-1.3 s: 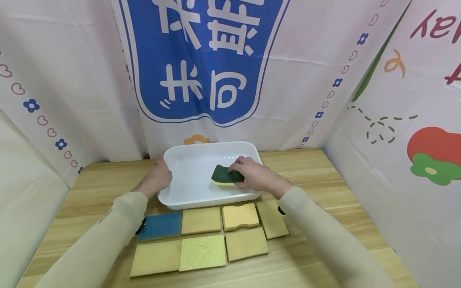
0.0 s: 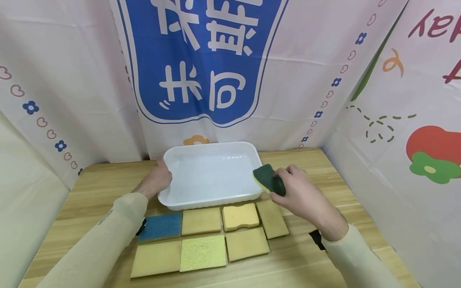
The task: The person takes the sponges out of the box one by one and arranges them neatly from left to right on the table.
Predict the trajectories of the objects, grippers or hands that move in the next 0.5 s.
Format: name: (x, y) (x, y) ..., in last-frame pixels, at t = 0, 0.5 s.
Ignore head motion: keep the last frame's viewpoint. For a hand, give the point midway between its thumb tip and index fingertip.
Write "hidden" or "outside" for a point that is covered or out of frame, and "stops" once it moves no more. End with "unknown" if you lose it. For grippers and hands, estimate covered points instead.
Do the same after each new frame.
green and yellow scouring sponge: (269, 180) (287, 194)
right hand: (268, 184) (282, 198)

